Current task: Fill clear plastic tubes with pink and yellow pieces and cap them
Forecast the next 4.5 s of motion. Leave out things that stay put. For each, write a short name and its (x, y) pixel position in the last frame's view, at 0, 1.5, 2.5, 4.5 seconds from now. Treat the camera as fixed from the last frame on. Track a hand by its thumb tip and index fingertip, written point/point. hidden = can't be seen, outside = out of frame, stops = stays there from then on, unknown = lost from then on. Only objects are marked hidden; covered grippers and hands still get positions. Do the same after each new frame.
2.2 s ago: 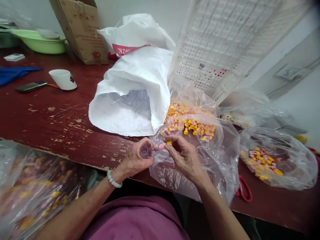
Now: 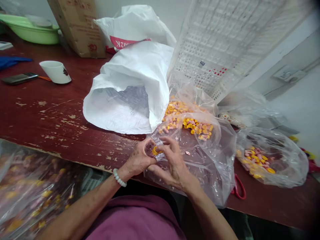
clear plastic tube: (150, 150) (152, 153) (152, 151) outside
left hand: (155, 160)/(154, 151) (152, 160)/(155, 154) (154, 160)/(158, 151) outside
right hand: (151, 167)/(155, 151) (166, 148)/(160, 142) (167, 140)/(172, 132) (110, 170)/(101, 158)

